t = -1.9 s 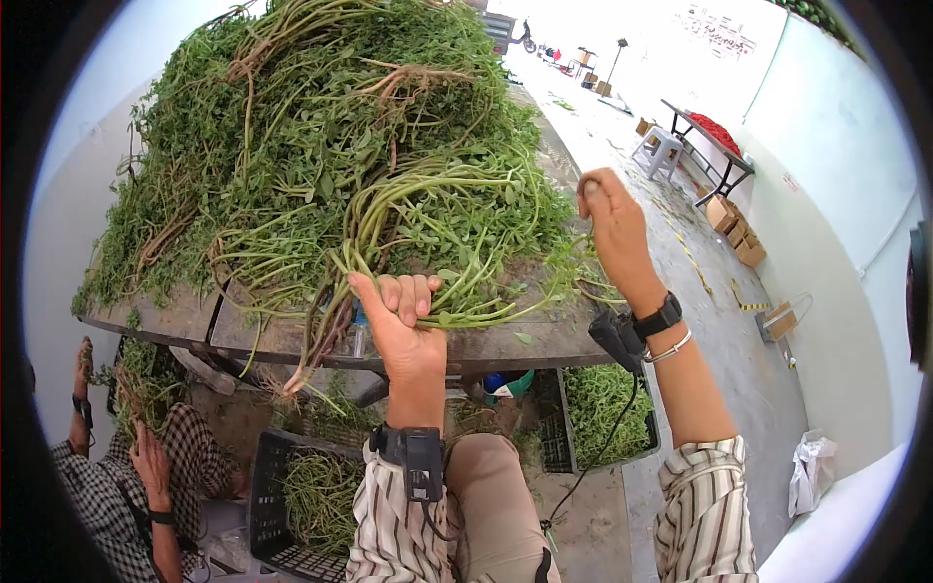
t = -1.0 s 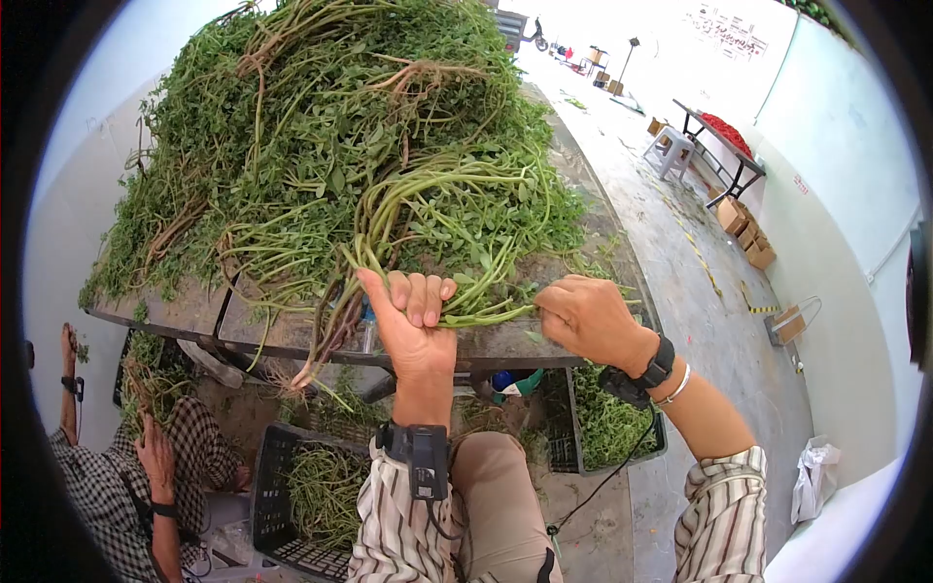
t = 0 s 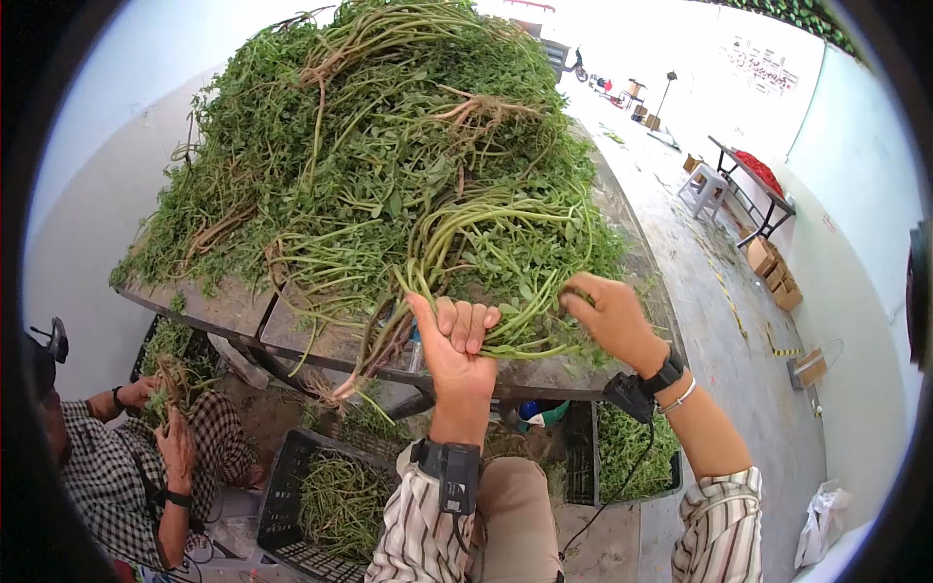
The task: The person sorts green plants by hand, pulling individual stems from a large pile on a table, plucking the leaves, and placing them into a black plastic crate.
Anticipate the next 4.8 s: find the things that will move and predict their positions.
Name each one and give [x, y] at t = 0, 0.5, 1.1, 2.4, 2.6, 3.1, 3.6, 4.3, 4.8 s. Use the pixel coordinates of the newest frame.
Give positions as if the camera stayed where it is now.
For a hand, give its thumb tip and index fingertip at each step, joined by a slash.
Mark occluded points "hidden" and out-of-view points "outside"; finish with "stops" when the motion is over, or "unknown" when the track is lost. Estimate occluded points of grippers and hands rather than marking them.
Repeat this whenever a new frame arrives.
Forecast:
handful of leafy green sprigs: [583, 335] [608, 300] [633, 262] [603, 281] [609, 285] [581, 314] [623, 273] [515, 332] [530, 311]
left hand: [406, 297]/[445, 333] [405, 296]/[444, 334] [411, 296]/[449, 335] [407, 296]/[442, 335] [411, 294]/[447, 334] [408, 295]/[443, 335] [411, 292]/[445, 332] [482, 290]/[486, 281] [464, 291]/[479, 294]
right hand: [572, 299]/[572, 291] [557, 315]/[555, 304] [649, 232]/[643, 229] [595, 252]/[589, 245] [605, 252]/[603, 245] [581, 294]/[569, 277] [622, 234]/[611, 237] [518, 304]/[516, 295] [528, 272]/[524, 267]

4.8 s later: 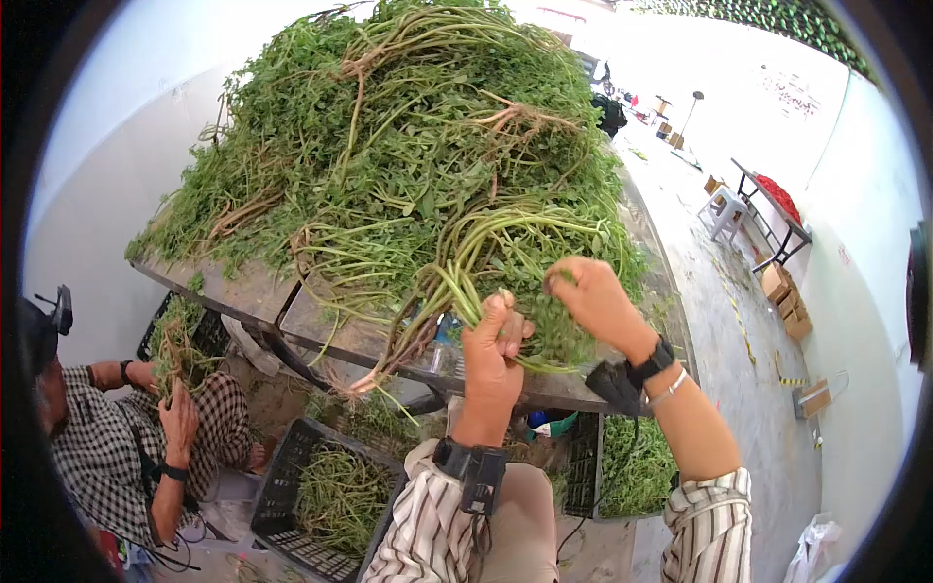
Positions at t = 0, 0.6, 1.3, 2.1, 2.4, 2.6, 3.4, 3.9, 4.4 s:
handful of leafy green sprigs: [555, 321] [708, 280] hidden hidden hidden hidden hidden hidden hidden
left hand: [495, 296]/[509, 300] [492, 295]/[500, 298] [468, 299]/[488, 306] [457, 296]/[480, 298] [453, 297]/[475, 299] [456, 297]/[477, 300] [466, 298]/[488, 307] [452, 301]/[476, 311] [455, 302]/[472, 315]
right hand: [557, 282]/[552, 277] [734, 261]/[722, 255] [705, 437]/[711, 429] [598, 327]/[580, 311] [574, 336]/[564, 321] [581, 329]/[577, 309] [560, 313]/[544, 311] [553, 314]/[533, 313] [529, 318]/[527, 323]

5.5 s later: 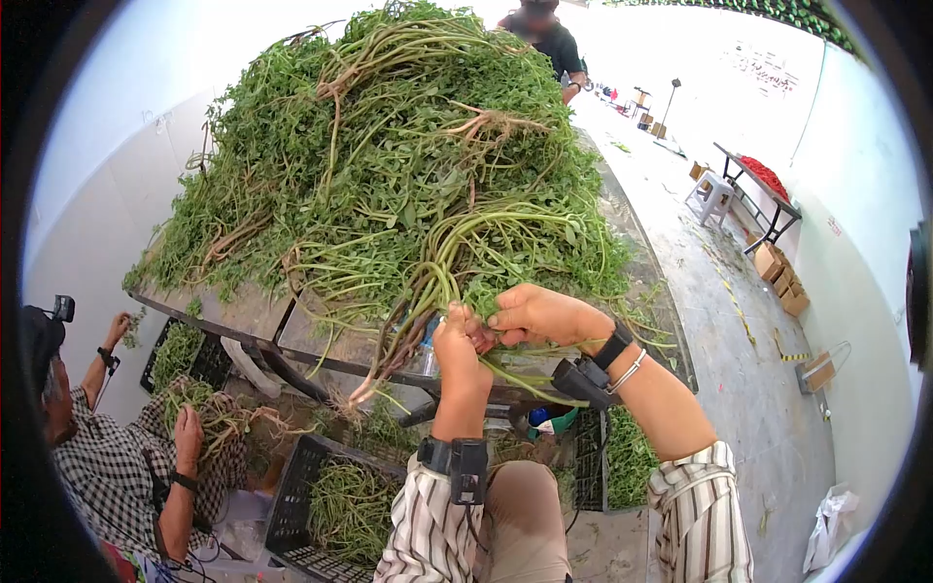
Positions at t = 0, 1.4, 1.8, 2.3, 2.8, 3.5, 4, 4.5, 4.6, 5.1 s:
bunch of long green stems with roots: [445, 287] [451, 290] [439, 283] [429, 279] [427, 278] [445, 281] stops
left hand: [451, 299]/[466, 319] [453, 288]/[456, 307] [439, 292]/[457, 305] [438, 289]/[456, 303] [453, 284]/[449, 275] [461, 283]/[475, 269] [465, 284]/[478, 283] stops
right hand: [493, 320]/[510, 328] [689, 440]/[694, 429] [706, 328]/[699, 316] [532, 227]/[525, 197] [518, 207]/[517, 195] [556, 313]/[546, 296] [572, 301]/[565, 271] [532, 315]/[528, 305] [522, 320]/[520, 315] [533, 322]/[532, 322]

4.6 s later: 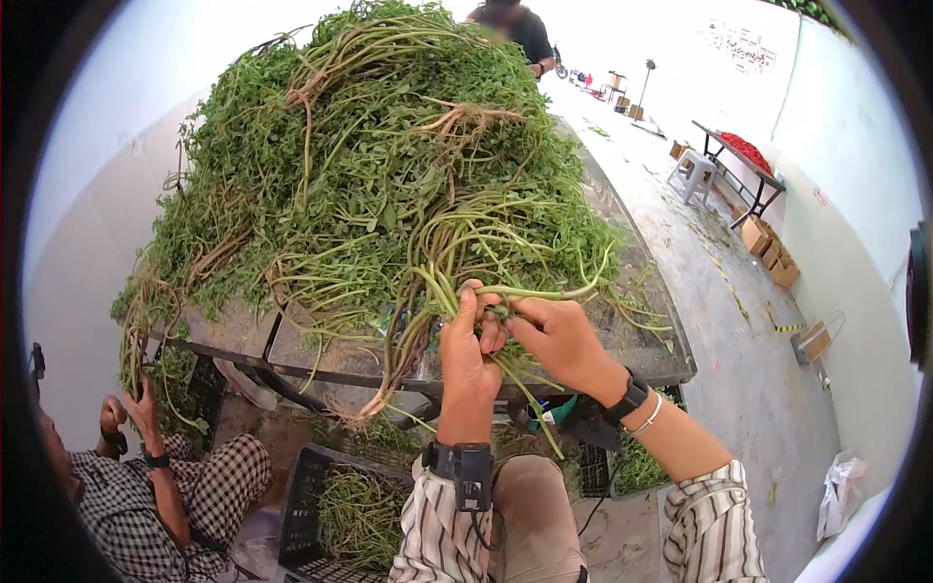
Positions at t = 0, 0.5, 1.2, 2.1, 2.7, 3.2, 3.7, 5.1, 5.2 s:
bunch of long green stems with roots: [443, 291] [440, 292] [441, 291] [448, 296] [441, 294] [437, 294] [462, 300] [454, 303] [454, 302]
handful of leafy green sprigs: hidden [517, 337] [532, 323] [605, 271] [548, 303] [553, 282] [547, 351] [573, 346] [567, 346]
left hand: [462, 291]/[476, 283] [457, 289]/[473, 282] [459, 292]/[477, 291] [465, 294]/[481, 294] [461, 296]/[478, 301] [453, 297]/[477, 309] [493, 292]/[508, 284] [482, 297]/[493, 302] [482, 296]/[493, 301]
right hand: [521, 321]/[518, 316] [532, 322]/[532, 323] [527, 300]/[517, 298] [620, 217]/[608, 221] [529, 282]/[526, 269] [532, 248]/[534, 257] [536, 307]/[536, 314] [547, 305]/[551, 296] [552, 322]/[538, 309]

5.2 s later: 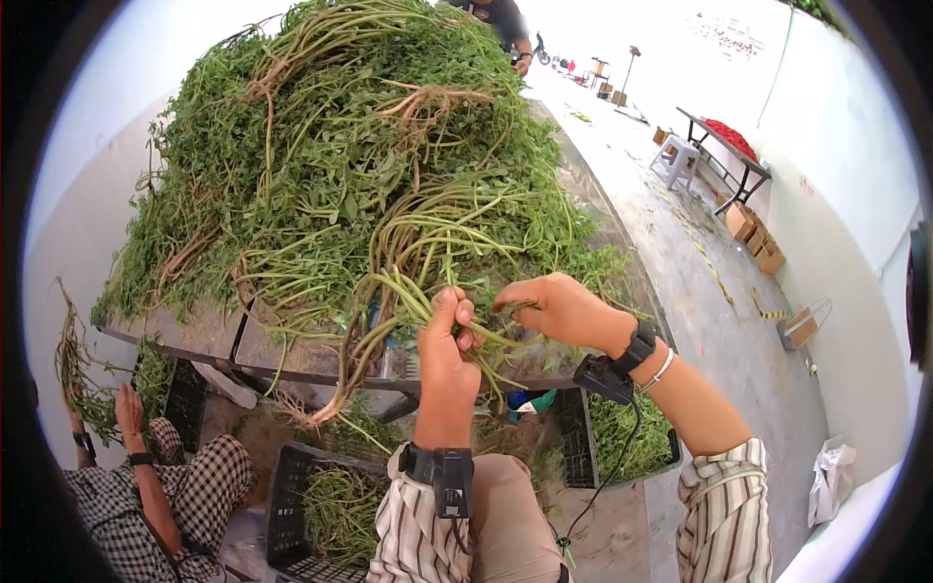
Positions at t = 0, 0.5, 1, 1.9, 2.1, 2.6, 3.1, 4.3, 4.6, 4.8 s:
handful of leafy green sprigs: [539, 341] [531, 335] [520, 326] [503, 317] [505, 328] [503, 308] [565, 307] [505, 345] [516, 339] [517, 326]
right hand: [522, 316]/[508, 302] [529, 303]/[522, 294] [510, 286]/[505, 283] [482, 283]/[476, 274] [481, 290]/[473, 281] [501, 260]/[500, 270] [572, 256]/[563, 270] [500, 315]/[508, 311] [508, 303]/[521, 303] [507, 285]/[519, 286]

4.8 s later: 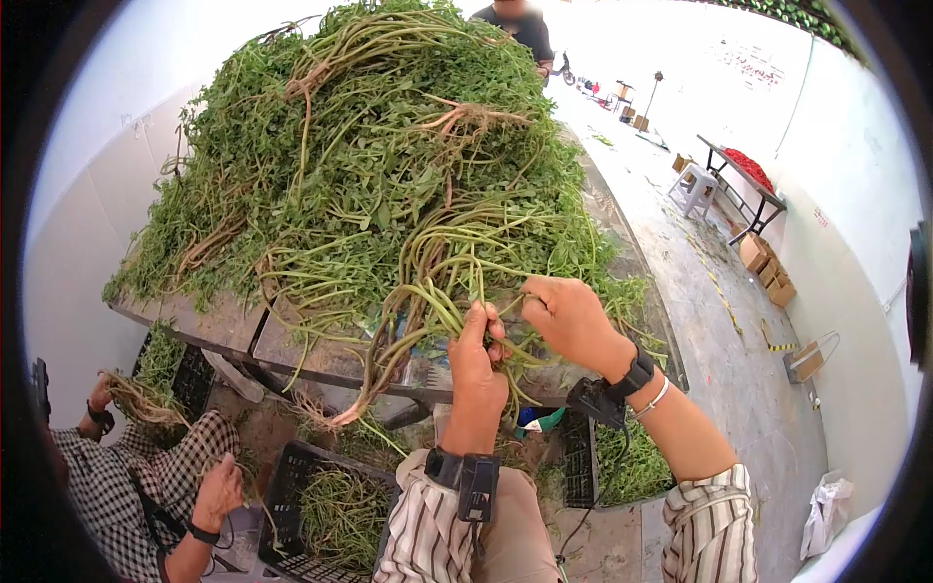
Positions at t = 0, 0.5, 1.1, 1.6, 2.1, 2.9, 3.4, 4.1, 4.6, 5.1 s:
handful of leafy green sprigs: [539, 344] [576, 289] [536, 295] [520, 367] hidden hidden hidden hidden hidden hidden
right hand: [533, 304]/[544, 306] [576, 244]/[570, 253] [500, 258]/[498, 249] [502, 321]/[510, 319] [509, 310]/[522, 316] [706, 411]/[701, 412] [686, 434]/[693, 416] [655, 376]/[650, 361] [536, 286]/[531, 272] [522, 338]/[510, 316]

